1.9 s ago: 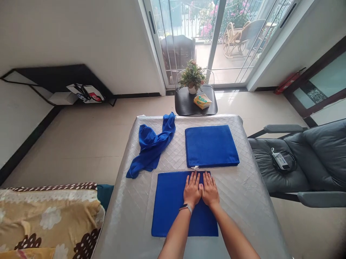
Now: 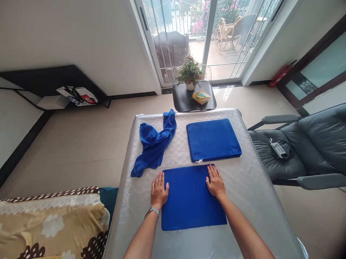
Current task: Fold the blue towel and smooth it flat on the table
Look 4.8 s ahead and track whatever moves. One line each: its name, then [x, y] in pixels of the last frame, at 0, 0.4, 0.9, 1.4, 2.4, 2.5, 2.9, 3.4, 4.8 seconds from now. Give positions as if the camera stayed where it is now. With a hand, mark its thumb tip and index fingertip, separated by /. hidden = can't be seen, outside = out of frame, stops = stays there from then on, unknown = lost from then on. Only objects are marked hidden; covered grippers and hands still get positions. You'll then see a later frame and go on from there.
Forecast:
left hand: [167, 183]/[163, 173] [167, 183]/[164, 173] [167, 184]/[164, 173] [167, 183]/[163, 173] [206, 179]/[204, 168] [209, 178]/[208, 168] stops
right hand: [208, 177]/[208, 166] [208, 177]/[208, 166] [213, 180]/[214, 169] [209, 178]/[211, 167] [209, 179]/[209, 168] stops

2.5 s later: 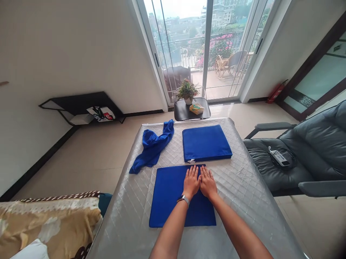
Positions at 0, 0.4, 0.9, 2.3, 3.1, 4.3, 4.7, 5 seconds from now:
left hand: [199, 175]/[198, 165] [200, 175]/[198, 166] [200, 175]/[198, 165] [199, 175]/[198, 166] [200, 175]/[199, 165] [185, 178]/[179, 167] [163, 182]/[155, 174] [194, 192]/[192, 179]
right hand: [200, 177]/[200, 166] [200, 176]/[200, 167] [199, 175]/[199, 166] [199, 175]/[199, 166] [199, 175]/[199, 165] [199, 175]/[200, 165] [199, 183]/[199, 171] [200, 193]/[201, 181]

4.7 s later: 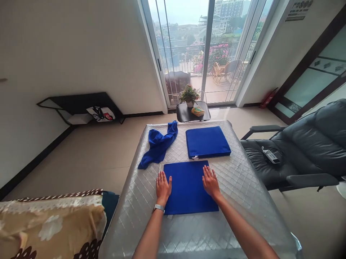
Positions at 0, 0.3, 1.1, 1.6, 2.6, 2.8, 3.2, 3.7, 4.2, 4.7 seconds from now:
left hand: [171, 177]/[164, 170] [200, 184]/[197, 173] [170, 188]/[164, 180] [206, 207]/[204, 193] [178, 228]/[176, 213] [188, 224]/[188, 209] [200, 225]/[200, 209] [171, 230]/[169, 215] [193, 216]/[192, 202] [180, 211]/[177, 199]
right hand: [204, 176]/[203, 167] [204, 186]/[204, 176] [204, 186]/[205, 176] [209, 205]/[209, 192] [213, 219]/[209, 206] [214, 223]/[209, 209] [215, 226]/[209, 211] [216, 226]/[209, 212] [212, 213]/[209, 199] [211, 211]/[209, 198]

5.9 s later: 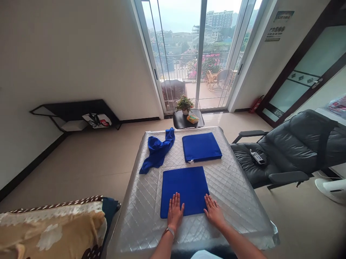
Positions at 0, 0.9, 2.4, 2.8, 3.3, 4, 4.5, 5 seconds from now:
left hand: [182, 204]/[179, 194] [172, 209]/[168, 199] [169, 204]/[163, 195] [174, 201]/[168, 192] [201, 187]/[199, 177] [172, 194]/[168, 184] [169, 195]/[166, 185] [169, 195]/[165, 186]
right hand: [205, 209]/[204, 198] [203, 197]/[203, 187] [202, 197]/[203, 187] [199, 188]/[200, 179] [201, 187]/[200, 177] [199, 186]/[200, 177] [199, 182]/[200, 173] [198, 176]/[199, 168]

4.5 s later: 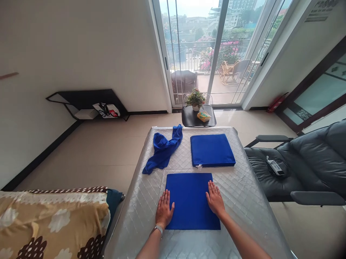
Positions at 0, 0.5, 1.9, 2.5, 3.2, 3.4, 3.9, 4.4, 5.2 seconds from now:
left hand: [173, 202]/[169, 191] [172, 202]/[169, 191] [177, 183]/[173, 174] [177, 183]/[173, 173] [177, 183]/[173, 174] [177, 183]/[173, 173] [211, 184]/[208, 174] [184, 182]/[181, 172] [177, 181]/[174, 172]
right hand: [207, 192]/[208, 182] [206, 184]/[207, 174] stops

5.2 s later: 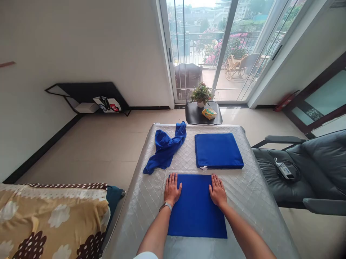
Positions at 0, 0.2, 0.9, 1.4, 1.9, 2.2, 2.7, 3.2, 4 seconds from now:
left hand: [180, 184]/[177, 173] [181, 183]/[177, 173] [211, 191]/[211, 180] [187, 195]/[183, 185] [180, 199]/[175, 188] [184, 201]/[179, 190] [220, 216]/[220, 203] [174, 220]/[170, 207] [217, 242]/[218, 225]
right hand: [210, 185]/[212, 175] [211, 187]/[213, 177] [213, 193]/[212, 182] [211, 192]/[213, 181] [211, 192]/[213, 181] [215, 201]/[216, 189] [216, 215]/[215, 201] [214, 212]/[215, 199] [217, 238]/[215, 221]

